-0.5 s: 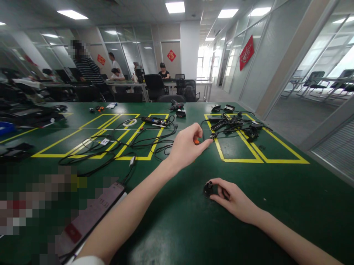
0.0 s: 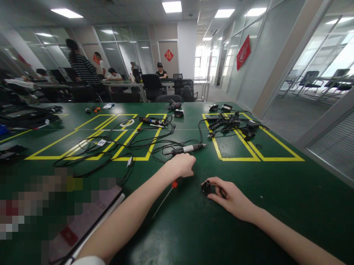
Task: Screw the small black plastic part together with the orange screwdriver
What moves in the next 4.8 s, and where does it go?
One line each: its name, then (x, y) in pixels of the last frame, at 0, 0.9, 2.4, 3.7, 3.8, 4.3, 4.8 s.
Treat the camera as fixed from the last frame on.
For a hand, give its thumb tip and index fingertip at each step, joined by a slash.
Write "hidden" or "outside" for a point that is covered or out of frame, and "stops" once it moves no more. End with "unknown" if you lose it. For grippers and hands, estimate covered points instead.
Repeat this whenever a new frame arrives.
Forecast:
orange and black screwdriver: (174, 185) (183, 194) (183, 193) (215, 170) (217, 170) (218, 170) (217, 159)
small black plastic part: (207, 188) (219, 191) (214, 184) (212, 185) stops
left hand: (195, 173)/(192, 168) (213, 193)/(211, 185) (200, 189)/(200, 178) (223, 160)/(233, 152) (224, 159)/(233, 153) (227, 162)/(234, 156) (232, 160)/(225, 157)
right hand: (209, 196)/(205, 186) (219, 188)/(214, 188) (213, 192)/(207, 180) stops

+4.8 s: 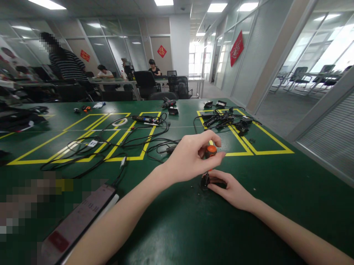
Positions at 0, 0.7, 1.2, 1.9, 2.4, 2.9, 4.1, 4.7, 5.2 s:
orange and black screwdriver: (210, 155) (215, 162) (212, 167) (215, 167) (215, 172) (215, 165) (219, 169) (216, 172) (216, 171)
left hand: (224, 155)/(218, 152) (231, 162)/(212, 159) (209, 139)/(210, 153) (208, 177)/(207, 178) (205, 176)/(206, 177) (205, 177)/(204, 178) (205, 177)/(207, 179) stops
right hand: (208, 186)/(203, 178) (209, 178)/(211, 172) (208, 176)/(210, 177) (209, 175)/(210, 174) (208, 178)/(210, 177) (212, 172)/(210, 171) (212, 175)/(212, 174) (211, 177)/(212, 179) (210, 178)/(211, 179)

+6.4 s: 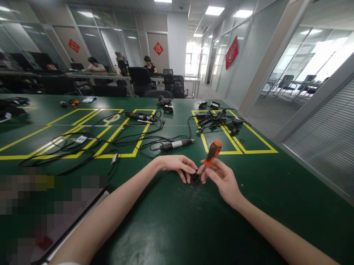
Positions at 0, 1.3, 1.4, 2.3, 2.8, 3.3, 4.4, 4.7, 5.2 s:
orange and black screwdriver: (208, 162) (209, 163) (210, 162) (208, 167) (212, 166) (212, 165) (211, 168) (210, 167) (214, 169)
right hand: (205, 170)/(202, 167) (205, 170)/(204, 172) (205, 170)/(203, 168) (202, 174)/(202, 173) (203, 172)/(202, 172) (203, 172)/(203, 170) (202, 175)/(204, 168) stops

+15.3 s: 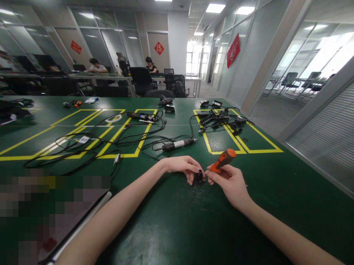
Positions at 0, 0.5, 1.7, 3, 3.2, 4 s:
orange and black screwdriver: (216, 167) (214, 166) (209, 166) (209, 161) stops
right hand: (206, 174)/(208, 173) (207, 173)/(206, 172) (198, 172)/(207, 181) (195, 169)/(209, 180) (200, 173)/(205, 179) (199, 175)/(206, 175)

